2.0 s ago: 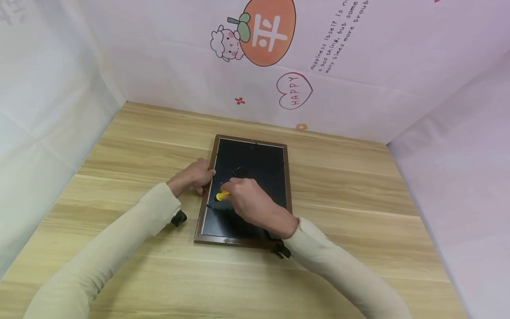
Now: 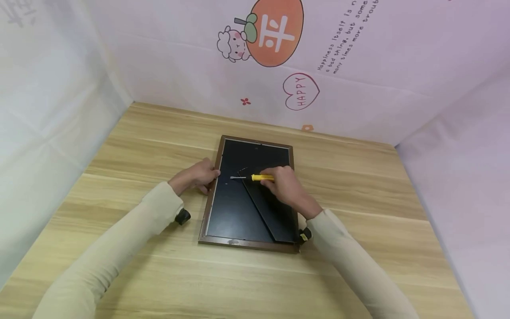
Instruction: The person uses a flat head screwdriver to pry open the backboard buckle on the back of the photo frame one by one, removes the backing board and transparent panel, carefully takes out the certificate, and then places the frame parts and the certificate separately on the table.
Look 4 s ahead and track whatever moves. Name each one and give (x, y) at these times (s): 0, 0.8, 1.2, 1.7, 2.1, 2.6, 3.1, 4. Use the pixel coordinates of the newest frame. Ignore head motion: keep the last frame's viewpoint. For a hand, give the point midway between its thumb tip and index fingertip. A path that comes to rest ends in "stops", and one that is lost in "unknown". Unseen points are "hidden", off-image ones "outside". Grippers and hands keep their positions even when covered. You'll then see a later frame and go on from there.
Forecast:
yellow-handled screwdriver: (255, 177) (252, 160) (249, 158) (248, 158) (248, 157) (247, 157) (248, 157) (242, 151)
left hand: (223, 178) (224, 164) (224, 163) (223, 165) (223, 166) (225, 168) stops
right hand: (265, 178) (262, 162) (260, 160) (259, 159) (259, 159) (257, 157) (258, 158) (250, 149)

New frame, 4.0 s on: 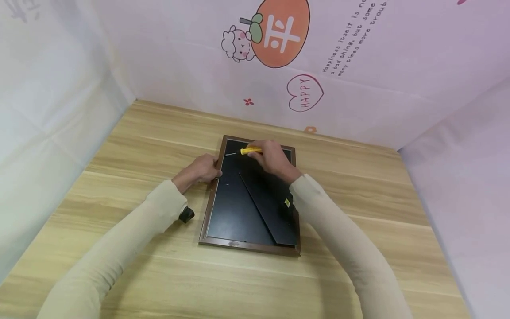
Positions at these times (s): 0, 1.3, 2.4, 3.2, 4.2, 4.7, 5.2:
yellow-handled screwdriver: (245, 152) (241, 148) (245, 157) (283, 167) (361, 199) (381, 216) (390, 222)
right hand: (252, 150) (246, 146) (254, 158) (293, 171) (368, 207) (388, 224) (396, 230)

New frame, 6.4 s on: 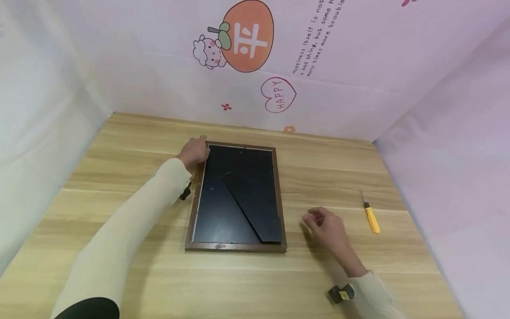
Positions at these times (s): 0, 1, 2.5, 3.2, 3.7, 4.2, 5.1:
left hand: (211, 144) (206, 146) (182, 184) (189, 176) (201, 165) (201, 165) (190, 185)
right hand: (311, 215) (289, 212) (291, 178) (296, 175) (311, 190) (304, 194) (300, 180)

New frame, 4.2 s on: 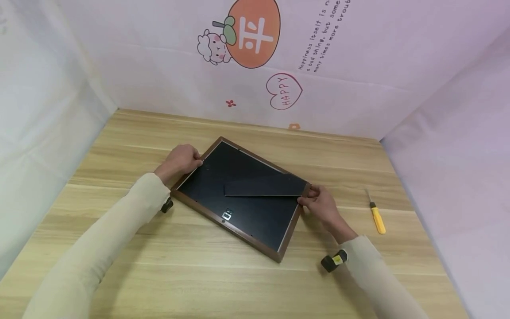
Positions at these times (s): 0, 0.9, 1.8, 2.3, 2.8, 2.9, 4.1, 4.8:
left hand: (205, 162) (194, 182) (197, 186) (198, 185) stops
right hand: (309, 192) (305, 178) (304, 170) (269, 173) (240, 196) (240, 195) (238, 191) (251, 194)

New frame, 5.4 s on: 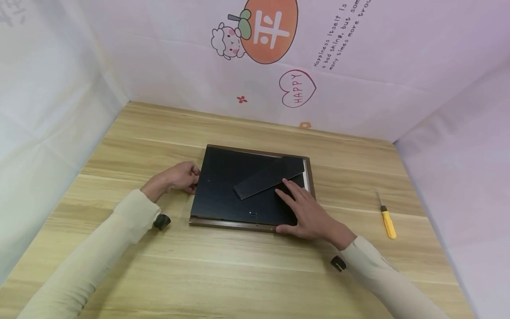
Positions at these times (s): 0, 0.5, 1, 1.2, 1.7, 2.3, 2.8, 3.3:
right hand: (281, 209) (283, 211) (283, 213) (284, 213) (303, 192) (311, 182) (308, 183) (305, 187)

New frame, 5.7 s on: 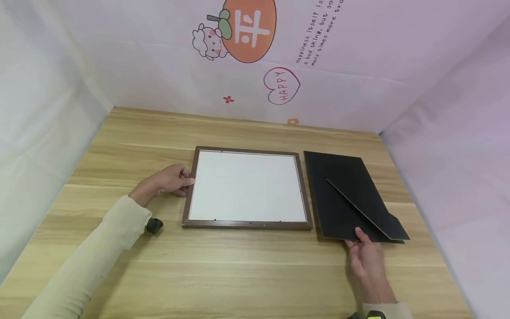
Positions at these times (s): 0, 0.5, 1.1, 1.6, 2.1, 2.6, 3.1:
brown wooden photo frame: (248, 186) (248, 186) (247, 187) (247, 187) (247, 187) (239, 190) (237, 190)
black backing board with stand: (347, 196) (343, 200) (344, 201) (354, 201) (345, 200) (336, 200) (338, 203)
right hand: (365, 223) (360, 229) (353, 238) (361, 239) (354, 241) (350, 247) (345, 244)

